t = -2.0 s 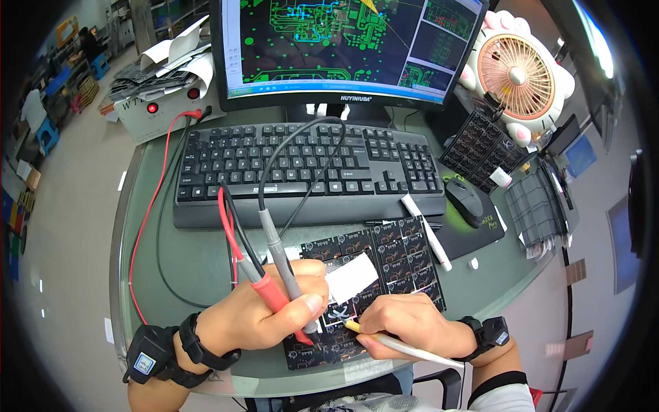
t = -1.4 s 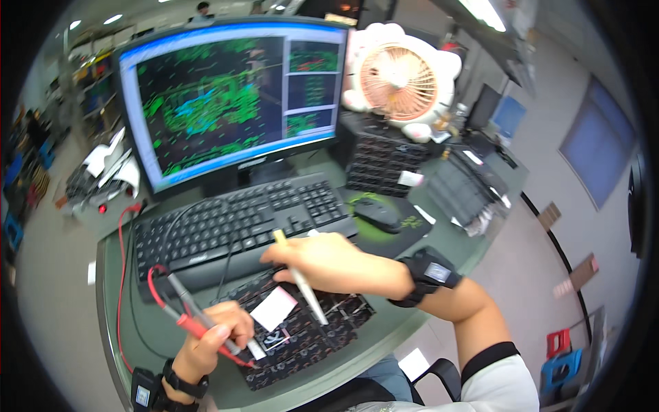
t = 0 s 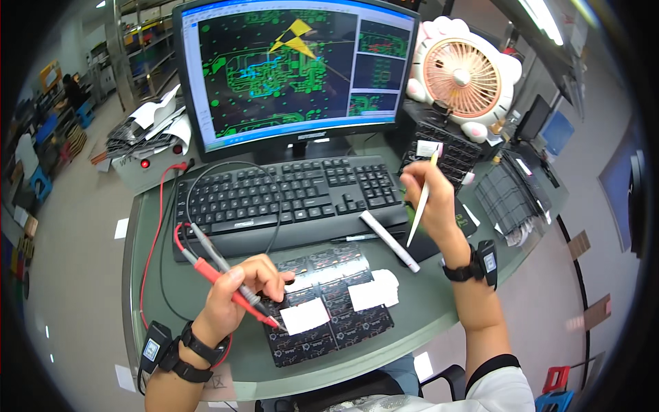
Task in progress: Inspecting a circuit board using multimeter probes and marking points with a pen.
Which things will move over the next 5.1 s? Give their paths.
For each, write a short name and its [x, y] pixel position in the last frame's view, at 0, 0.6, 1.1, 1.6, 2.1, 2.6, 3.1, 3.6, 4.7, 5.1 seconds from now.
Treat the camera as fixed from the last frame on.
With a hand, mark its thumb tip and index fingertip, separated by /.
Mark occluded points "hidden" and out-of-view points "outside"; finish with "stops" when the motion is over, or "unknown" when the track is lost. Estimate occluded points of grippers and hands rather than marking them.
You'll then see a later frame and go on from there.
red multimeter probe: [229, 289] [228, 279] [246, 303] [249, 299] [250, 299] [253, 297] [223, 269] [224, 268] [240, 297] [243, 296]
gray multimeter probe: [224, 266] [216, 262] [227, 274] [232, 269] [234, 269] [239, 267] [210, 252] [212, 252] [234, 273] [236, 272]
white pen-shaped knife with yellow tip: [422, 201] [421, 219] [408, 196] [400, 209] [385, 200] [399, 189] [395, 231] [383, 258] [362, 296] [362, 291]
left hand: [236, 265]/[272, 297] [254, 271]/[258, 264] [280, 306]/[269, 294] [281, 302]/[273, 290] [280, 302]/[272, 290] [288, 301]/[278, 290] [229, 249]/[249, 246] [228, 249]/[251, 244] [253, 279]/[285, 280] [252, 277]/[289, 279]
right hand: [403, 179]/[410, 174] [400, 195]/[400, 192] [384, 179]/[382, 181] [382, 196]/[382, 192] [368, 189]/[368, 185] [389, 174]/[391, 171] [384, 239]/[392, 224] [357, 275]/[358, 245] [332, 299]/[339, 286] [335, 289]/[341, 276]

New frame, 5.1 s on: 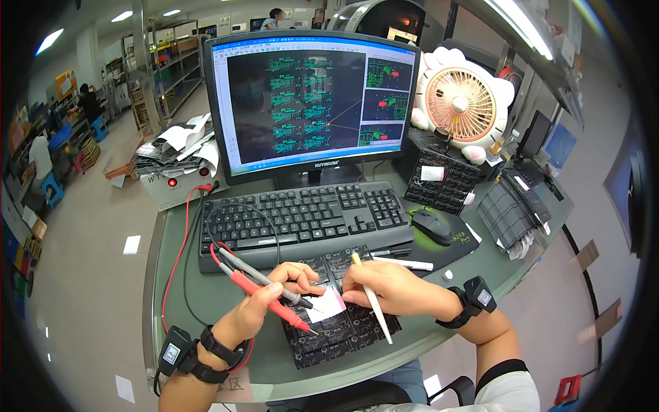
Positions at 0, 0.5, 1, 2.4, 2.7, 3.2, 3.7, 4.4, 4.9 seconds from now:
red multimeter probe: [268, 300] [270, 304] [276, 305] [277, 318] [278, 320] [278, 321] [279, 321] [272, 308] hidden
gray multimeter probe: [263, 279] [270, 285] [339, 255] [394, 300] [395, 300] [395, 300] [394, 301] [267, 260] hidden
white pen-shaped knife with yellow tip: [372, 299] [345, 284] [375, 261] [400, 304] [400, 304] [400, 305] [400, 306] [345, 293] [337, 237]
black circuit board panel with white label: [338, 306] [336, 306] [333, 308] [333, 308] [333, 308] [333, 308] [333, 308] [336, 315] [160, 212]
left hand: [278, 282]/[308, 287] [285, 292]/[306, 306] [291, 288]/[307, 311] [313, 319]/[298, 309] [318, 322]/[298, 311] [319, 323]/[298, 313] [319, 324]/[298, 313] [305, 309]/[304, 293] [162, 247]/[165, 241]
right hand: [348, 296]/[353, 286] [310, 282]/[312, 277] [317, 265]/[335, 258] [366, 316]/[371, 306] [366, 317]/[372, 307] [365, 318]/[373, 306] [364, 317]/[371, 308] [314, 293]/[308, 265] [309, 225]/[310, 222]

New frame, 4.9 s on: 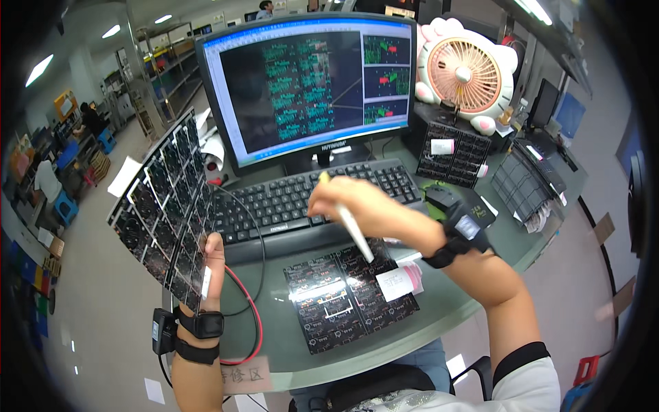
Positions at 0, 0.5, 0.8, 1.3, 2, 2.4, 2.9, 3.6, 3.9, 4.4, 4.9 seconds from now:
red multimeter probe: hidden hidden hidden [220, 252] [271, 303] [271, 302] [273, 303] [284, 287] [290, 300] [298, 305] [298, 305]
gray multimeter probe: hidden hidden hidden [212, 231] [271, 273] [271, 272] [268, 270] [267, 270] [269, 281] [274, 286] [275, 286]
white pen-shaped knife with yellow tip: [347, 218] [309, 226] [344, 217] [357, 243] [436, 263] [433, 275] [438, 284] [447, 296] [448, 299] [448, 299] [430, 293]
black circuit board panel with white label: [168, 211] [234, 235] [233, 228] [343, 306] [342, 299] stops
left hand: [173, 245]/[176, 239] [207, 245]/[217, 235] [249, 253]/[263, 230] [221, 227]/[227, 245] [306, 308]/[322, 330] [307, 307]/[320, 329] [306, 305]/[315, 326] [307, 286]/[309, 279] [323, 302]/[313, 290] [329, 306]/[319, 294] [330, 305]/[319, 294]
right hand: [317, 208]/[319, 205] [269, 217]/[269, 213] [297, 210]/[298, 218] [337, 257]/[331, 244] [415, 276]/[388, 272] [405, 292]/[395, 283] [406, 298]/[396, 289] [402, 317]/[401, 306] [403, 321]/[404, 311] [401, 322]/[402, 310] [386, 314]/[395, 304]

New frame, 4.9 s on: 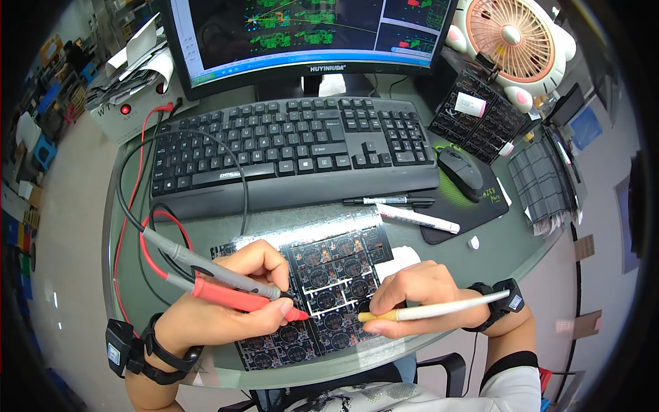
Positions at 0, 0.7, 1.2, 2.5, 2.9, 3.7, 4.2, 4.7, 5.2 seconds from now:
red multimeter probe: [245, 301] [245, 301] [246, 301] [154, 231] [143, 212] [138, 209] [195, 243] [215, 252] [226, 304]
gray multimeter probe: [214, 270] [216, 269] [216, 268] [128, 218] [118, 204] [118, 198] [163, 198] [200, 184] [222, 254]
white pen-shaped knife with yellow tip: [432, 309] [429, 315] [430, 315] [395, 258] [377, 328] [384, 346] [478, 264] [479, 277] [397, 287]
black circuit board panel with white label: [308, 290] [308, 290] [308, 290] [308, 290] [306, 286] [302, 285] [304, 205] [330, 297] [322, 285]
left hand: [291, 307]/[277, 287] [292, 307]/[277, 286] [293, 308]/[279, 287] [169, 207]/[169, 200] [148, 179]/[153, 181] [123, 177]/[144, 187] [187, 198]/[246, 201] [244, 234]/[266, 274] [252, 298]/[266, 327]
right hand: [367, 326]/[382, 313] [363, 328]/[382, 316] [363, 329]/[382, 316] [362, 267]/[367, 233] [357, 338]/[356, 316] [359, 327]/[346, 310] [445, 207]/[409, 196] [420, 291]/[365, 285] [343, 303]/[352, 289]

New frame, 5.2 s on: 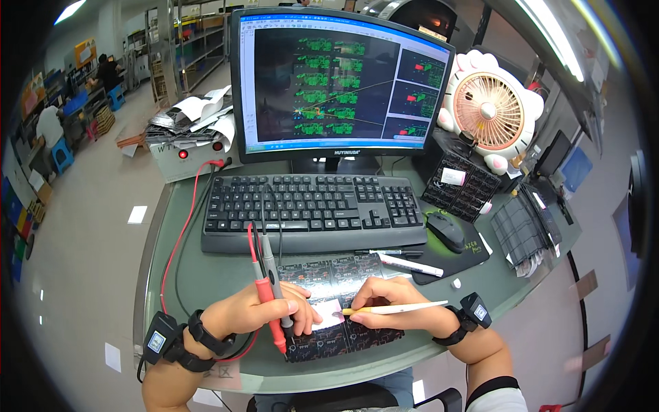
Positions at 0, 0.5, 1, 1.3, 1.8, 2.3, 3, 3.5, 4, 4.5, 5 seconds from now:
red multimeter probe: [270, 312] [272, 311] [327, 276] [333, 285] [330, 290] [332, 289] [335, 289] [285, 251] [257, 249] [296, 248] [293, 259]
gray multimeter probe: [273, 276] [274, 273] [313, 252] [320, 263] [319, 269] [322, 268] [325, 266] [262, 222] [238, 228] [287, 218] [288, 228]
white pen-shaped knife with yellow tip: [394, 308] [419, 282] [429, 262] [432, 257] [420, 220] [420, 199] [426, 209] [403, 250] [385, 257] [393, 245] [404, 266]
black circuit board panel with white label: [338, 307] [338, 307] [338, 307] [338, 307] [338, 307] [338, 307] [338, 307] [338, 307] [338, 306] [344, 299] [328, 290]
left hand: [293, 306]/[297, 334] [295, 302]/[301, 333] [348, 257]/[354, 277] [358, 290]/[360, 287] [353, 294]/[353, 288] [355, 294]/[356, 290] [358, 291]/[359, 289] [297, 231]/[305, 246] [254, 223]/[273, 240] [306, 211]/[326, 245] [309, 230]/[318, 261]
right hand: [355, 319]/[361, 311] [378, 280]/[386, 276] [398, 252]/[400, 246] [401, 247]/[402, 236] [407, 209]/[404, 206] [411, 185]/[413, 187] [415, 194]/[417, 197] [380, 250]/[383, 234] [362, 270]/[367, 253] [369, 248]/[373, 239] [380, 254]/[387, 259]

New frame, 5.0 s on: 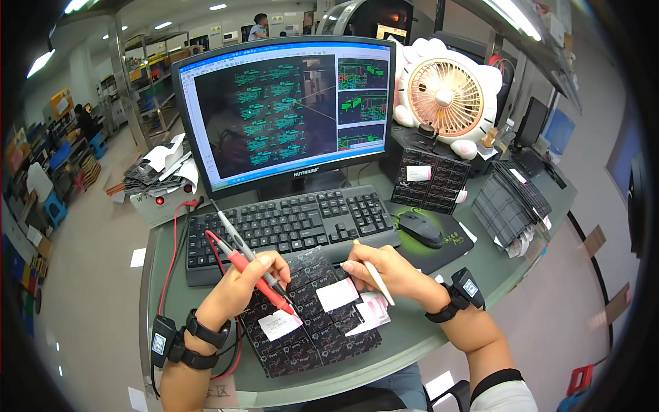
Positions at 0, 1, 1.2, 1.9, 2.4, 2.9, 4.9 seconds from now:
red multimeter probe: [259, 282] [275, 311] [279, 313] [262, 302] [268, 289] [274, 301] [276, 306]
gray multimeter probe: [250, 255] [267, 281] [262, 277] [383, 255] [390, 273] [389, 279] [389, 288]
white pen-shaped knife with yellow tip: [374, 273] [349, 277] [324, 289] [395, 261] [382, 279] [380, 284] [378, 289]
black circuit board panel with white label: [301, 306] [292, 316] stops
left hand: [267, 255]/[285, 281] [294, 297]/[296, 305] [294, 301]/[300, 303] [272, 286]/[282, 306] [258, 257]/[290, 298] [301, 307]/[293, 296] [304, 311]/[294, 300]
right hand: [347, 265]/[356, 269] [312, 283]/[310, 268] [279, 295]/[281, 281] [365, 265]/[363, 269] [350, 293]/[363, 286] [347, 299]/[361, 290] [346, 306]/[358, 296]

